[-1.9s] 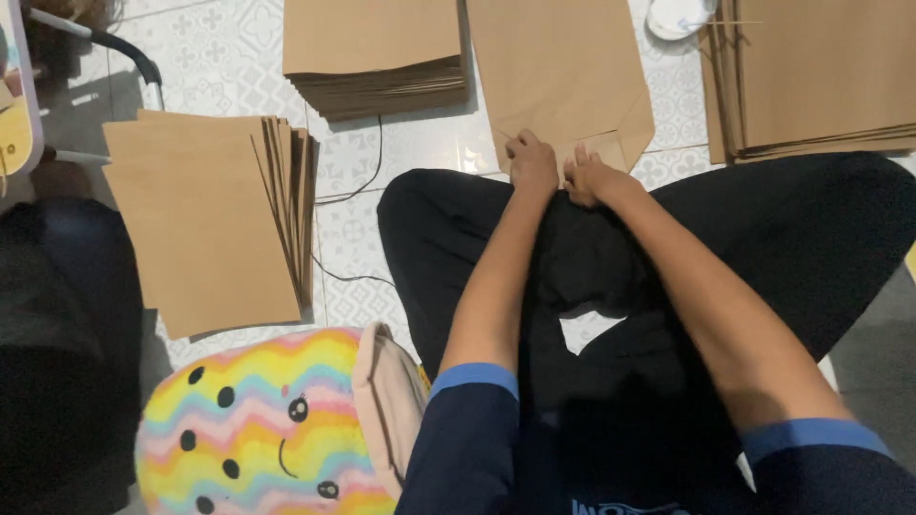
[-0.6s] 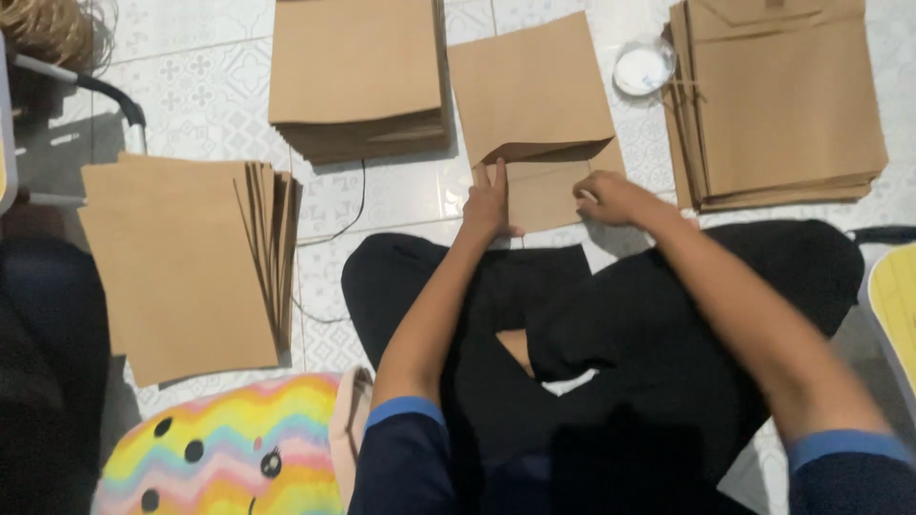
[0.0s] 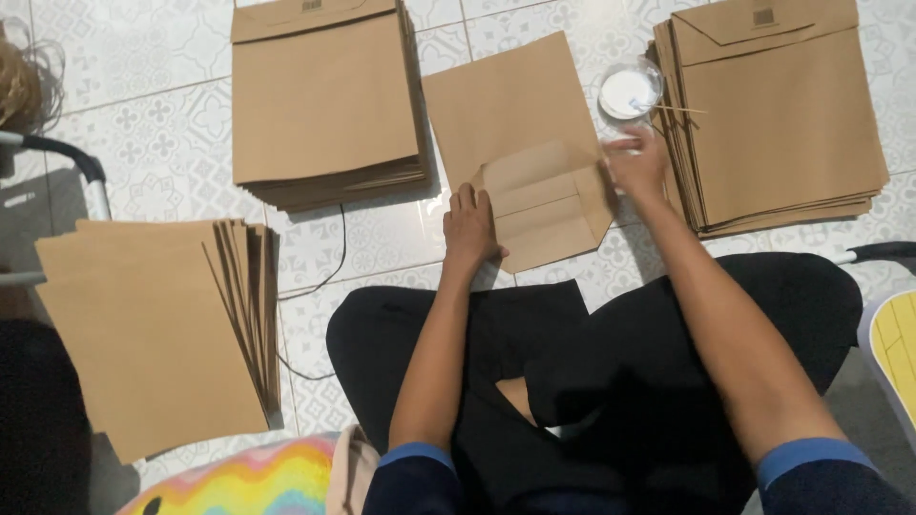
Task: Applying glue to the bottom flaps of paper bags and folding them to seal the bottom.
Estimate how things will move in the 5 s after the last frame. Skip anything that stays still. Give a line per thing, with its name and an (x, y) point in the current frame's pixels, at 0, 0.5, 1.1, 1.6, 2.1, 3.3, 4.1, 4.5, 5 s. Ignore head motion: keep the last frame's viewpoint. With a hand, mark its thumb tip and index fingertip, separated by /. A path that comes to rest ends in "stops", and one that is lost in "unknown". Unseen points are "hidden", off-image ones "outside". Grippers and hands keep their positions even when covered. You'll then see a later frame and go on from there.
brown paper bag with folded bottom flaps: (518, 153) (521, 128) stops
thin glue applicator stick with blue tip: (668, 107) (670, 95) (671, 79) (687, 70) (679, 81) (571, 199) (607, 187) (572, 196) (587, 189)
left hand: (506, 256)/(484, 196) (500, 255)/(484, 191) (493, 255)/(487, 187) (493, 255)/(488, 188) (492, 231)/(492, 186) (519, 225)/(502, 179) stops
right hand: (601, 155)/(617, 132) (682, 105)/(687, 100) (687, 93)/(686, 94) (706, 88)/(710, 83) (718, 90)/(723, 89) (603, 186)/(605, 181) (639, 178)/(637, 175) (600, 185)/(604, 181) (615, 180)/(616, 176)

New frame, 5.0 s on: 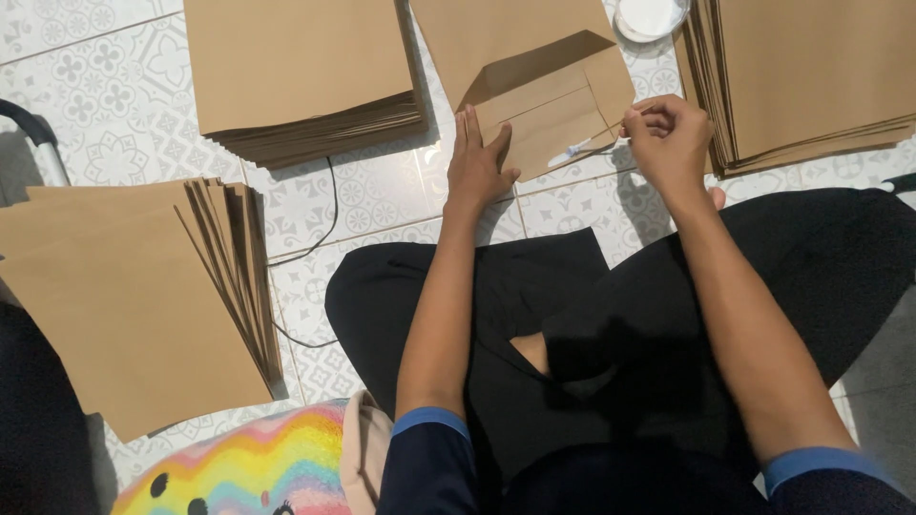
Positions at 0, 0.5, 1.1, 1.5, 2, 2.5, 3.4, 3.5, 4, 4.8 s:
thin glue applicator stick with blue tip: (607, 130) (566, 149) (570, 145) (608, 132) (573, 148) (594, 137) (588, 145) (589, 146) (609, 134) (584, 144)
right hand: (633, 116)/(634, 111) (588, 133)/(589, 127) (591, 130)/(594, 122) (635, 115)/(636, 113) (594, 137)/(594, 124) (616, 129)/(620, 114) (612, 135)/(609, 124) (607, 135)/(607, 128) (635, 122)/(633, 112) (602, 134)/(599, 122)

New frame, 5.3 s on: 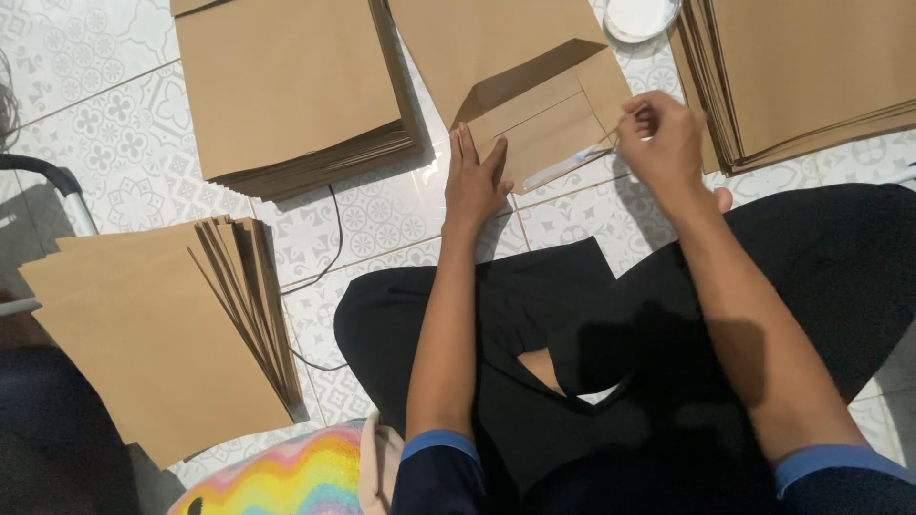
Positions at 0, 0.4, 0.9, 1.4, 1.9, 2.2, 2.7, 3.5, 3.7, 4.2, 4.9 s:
brown paper bag with folded bottom flaps: (511, 69) (511, 69) (511, 69) (511, 69) (511, 69) (511, 69) (511, 69) (511, 69) (511, 69) (511, 69) (516, 101)
thin glue applicator stick with blue tip: (613, 133) (694, 29) (686, 0) (684, 2) (660, 22) (569, 125) (580, 129) (604, 114) (585, 126) (696, 14) (679, 9)
left hand: (507, 185)/(502, 138) (505, 185)/(498, 139) (503, 184)/(495, 138) (502, 180)/(494, 142) (503, 174)/(491, 135) (502, 173)/(491, 133) (502, 175)/(489, 136) (500, 176)/(487, 135) (499, 177)/(488, 136) (495, 197)/(488, 162) (486, 164)/(488, 144)
right hand: (630, 120)/(626, 111) (738, 6)/(737, 4) outside outside (696, 4)/outside (584, 110)/(586, 102) (591, 119)/(588, 110) (618, 96)/(617, 88) (593, 110)/(593, 102) (732, 3)/outside (697, 8)/outside

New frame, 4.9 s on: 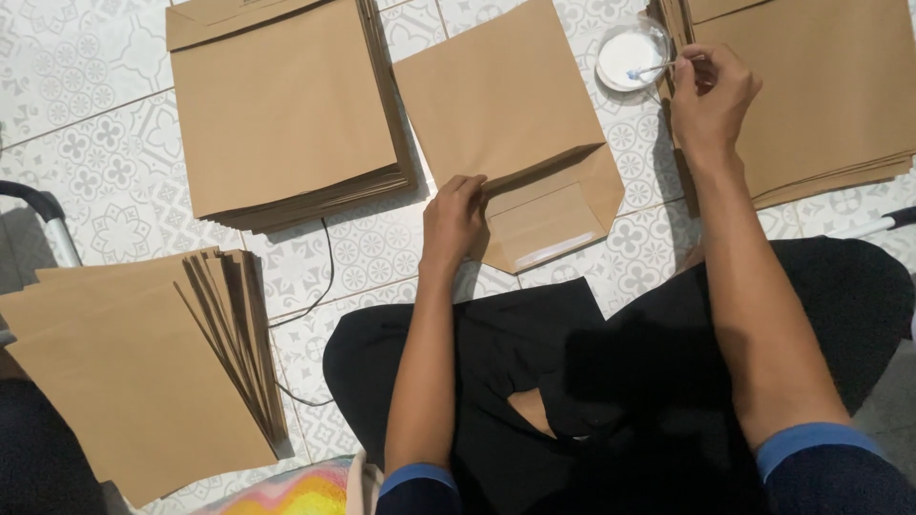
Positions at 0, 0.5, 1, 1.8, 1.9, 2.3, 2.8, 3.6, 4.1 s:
brown paper bag with folded bottom flaps: (511, 140) (528, 156) (517, 144) stops
thin glue applicator stick with blue tip: (667, 64) (658, 65) (662, 66) (649, 50) (598, 92) (510, 181) (508, 171) (507, 179) (564, 96)
left hand: (481, 200)/(483, 181) (490, 209)/(494, 182) (477, 251)/(490, 189) (482, 249)/(489, 178) (484, 252)/(492, 176) (487, 245)/(490, 173) stops
right hand: (683, 64)/(680, 57) (675, 63)/(675, 56) (679, 65)/(677, 58) (687, 42)/(693, 32) (627, 79)/(638, 63) (518, 175)/(509, 167) (518, 166)/(511, 162) (516, 173)/(508, 167) (588, 81)/(590, 74)

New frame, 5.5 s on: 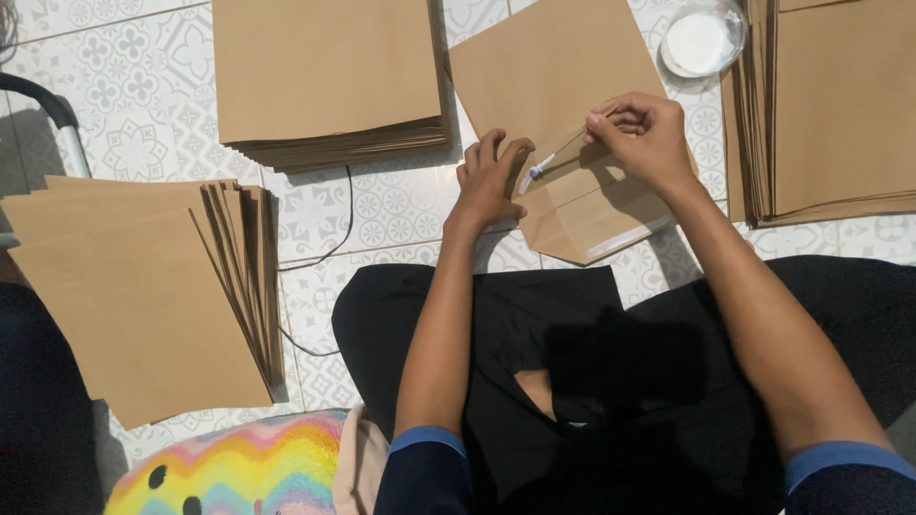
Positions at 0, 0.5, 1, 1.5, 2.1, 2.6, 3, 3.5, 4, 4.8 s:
brown paper bag with folded bottom flaps: (574, 120) (574, 120) (574, 120) (579, 137) (574, 143) stops
thin glue applicator stick with blue tip: (572, 139) (599, 115) (787, 15) (771, 26) (728, 63) (734, 66) (756, 67) (674, 131) (663, 137) (671, 137)
left hand: (512, 222)/(529, 151) (513, 216)/(530, 152) (602, 213)/(621, 200) (576, 218)/(575, 215) (563, 238)/(582, 196) (560, 239)/(579, 195) (559, 235)/(577, 193) stops
right hand: (591, 122)/(594, 121) (622, 99)/(628, 91) (847, 13)/(853, 15) (823, 23)/(834, 24) (754, 62)/(756, 56) (760, 65)/(762, 55) (787, 68)/(791, 57) (709, 122)/(713, 114) (691, 126)/(692, 122) (701, 124)/(701, 120)

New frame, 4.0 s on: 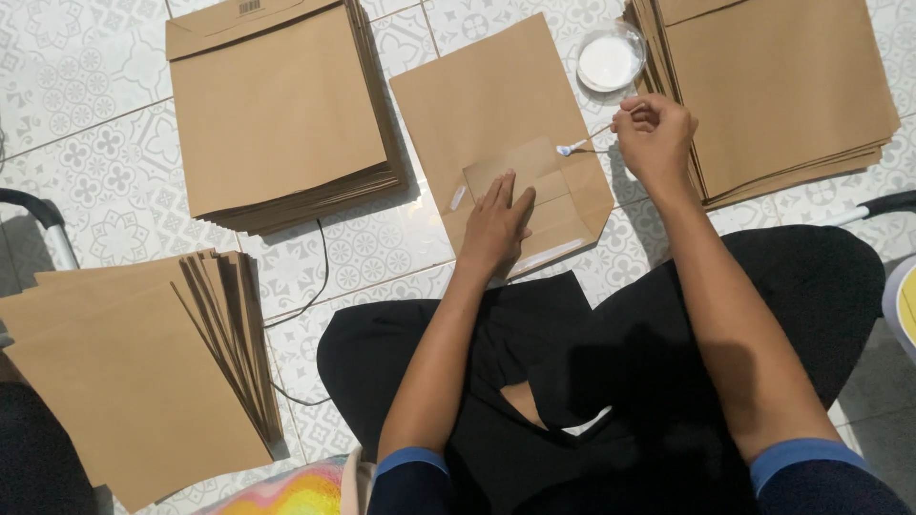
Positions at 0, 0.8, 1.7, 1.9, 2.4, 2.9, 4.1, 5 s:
brown paper bag with folded bottom flaps: (502, 149) (502, 149) (502, 149) (502, 149) (502, 125) stops
thin glue applicator stick with blue tip: (600, 130) (607, 129) (653, 86) (671, 62) (654, 67) (656, 67) (598, 185) (596, 181)
left hand: (523, 234)/(530, 192) (523, 231)/(531, 190) (523, 227)/(529, 186) (521, 224)/(530, 185) (501, 209)/(508, 200) (532, 203)/(518, 186) (569, 225)/(567, 191) (569, 224)/(562, 188)
right hand: (623, 117)/(623, 113) (631, 113)/(630, 110) (686, 80)/(690, 67) (704, 59)/(711, 47) (670, 63)/(670, 60) (670, 64)/(671, 58) (616, 169)/(613, 161) (611, 166)/(609, 159)

